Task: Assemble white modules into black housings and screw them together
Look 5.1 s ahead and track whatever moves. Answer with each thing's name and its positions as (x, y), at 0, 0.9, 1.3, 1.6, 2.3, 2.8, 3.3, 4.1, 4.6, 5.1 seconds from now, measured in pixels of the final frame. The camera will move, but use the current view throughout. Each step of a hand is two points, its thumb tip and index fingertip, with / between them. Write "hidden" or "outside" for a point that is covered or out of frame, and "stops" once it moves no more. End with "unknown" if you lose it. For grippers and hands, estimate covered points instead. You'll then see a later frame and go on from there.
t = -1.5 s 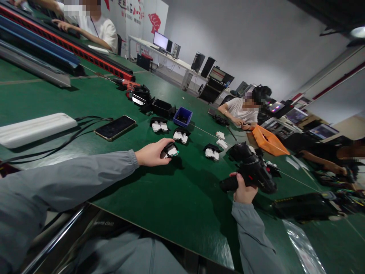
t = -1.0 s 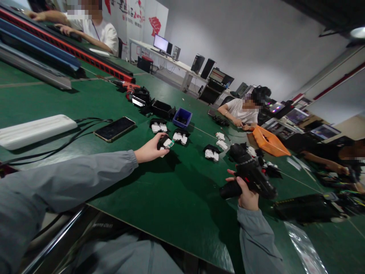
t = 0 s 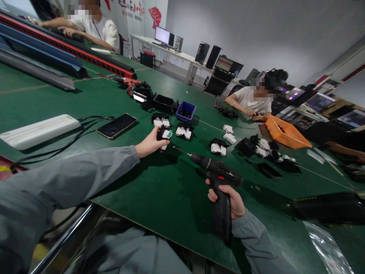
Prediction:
black cordless drill: (221, 183) (220, 184) (220, 185) (221, 185) (219, 186) (219, 186) (218, 186) (218, 188) (217, 187) (243, 180)
black housing with white modules: (165, 137) (166, 141) (167, 141) (167, 142) (168, 144) (168, 144) (164, 142) (202, 139) (205, 141) (202, 140)
left hand: (170, 142)/(166, 131) (170, 149)/(170, 134) (170, 149)/(170, 134) (170, 151)/(171, 135) (169, 153)/(172, 135) (169, 153)/(171, 133) (168, 150)/(172, 133) (203, 147)/(212, 138) (202, 146)/(211, 137) (169, 162)/(173, 164)
right hand: (218, 185)/(207, 182) (218, 187)/(209, 182) (217, 187)/(210, 185) (218, 189)/(209, 187) (217, 190)/(208, 186) (216, 189)/(209, 190) (217, 189)/(206, 188) (222, 192)/(213, 185) (221, 189)/(211, 181) (242, 175)/(237, 182)

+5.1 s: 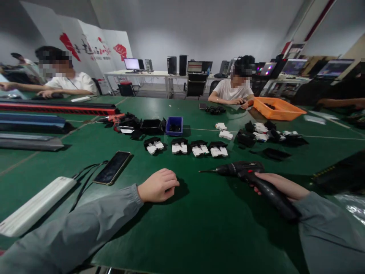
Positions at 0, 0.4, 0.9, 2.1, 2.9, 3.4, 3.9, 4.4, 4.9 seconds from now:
black cordless drill: (255, 176) (259, 175) (265, 180) stops
black plastic housing: (180, 145) (180, 145) (180, 145) (169, 161) (164, 156) (164, 160) (169, 169) (166, 170) (167, 163)
white module block: (180, 148) (180, 148) (180, 148) (178, 175) (163, 196) (177, 174) (177, 176) (170, 179) (164, 162)
left hand: (174, 187)/(179, 188) (174, 190)/(177, 191) (172, 188)/(176, 190) (168, 168)/(170, 157) (162, 160)/(166, 154) (164, 164)/(166, 156) (168, 170)/(172, 163) (174, 181)/(173, 166) (164, 163)/(170, 161)
right hand: (252, 172)/(250, 181) (262, 174)/(267, 174) (176, 169)/(175, 155) (178, 188)/(181, 168) (165, 215)/(166, 186) (176, 186)/(181, 169) (172, 189)/(179, 169) (167, 197)/(168, 173) (188, 173)/(188, 172)

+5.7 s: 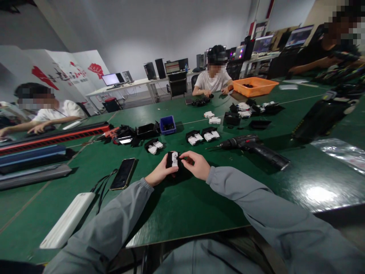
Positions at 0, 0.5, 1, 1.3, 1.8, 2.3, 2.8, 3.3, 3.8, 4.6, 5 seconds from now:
left hand: (179, 168)/(176, 154) (180, 169)/(177, 153) (176, 168)/(176, 153) (175, 167)/(177, 154) (173, 164)/(175, 153) (175, 168)/(178, 155) (176, 166)/(178, 155) (176, 167)/(179, 155) (176, 167)/(178, 156) (174, 163)/(175, 155) (178, 165)/(177, 154)
right hand: (182, 162)/(180, 159) (181, 164)/(177, 162) (182, 166)/(174, 162) (182, 172)/(172, 165) (195, 154)/(191, 152) (185, 151)/(185, 150) (182, 143)/(181, 144) (182, 143)/(181, 144) (180, 145)/(178, 146) (187, 156)/(190, 157) (178, 167)/(181, 168)

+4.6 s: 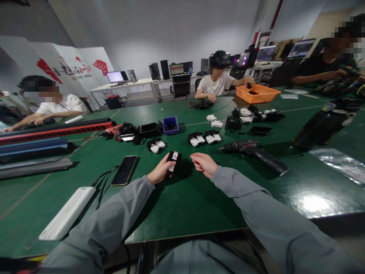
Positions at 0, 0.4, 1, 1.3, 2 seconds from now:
right hand: (189, 157)/(192, 158) (181, 166)/(183, 167) (181, 166)/(185, 170) (185, 160)/(189, 165) (199, 159)/(197, 157)

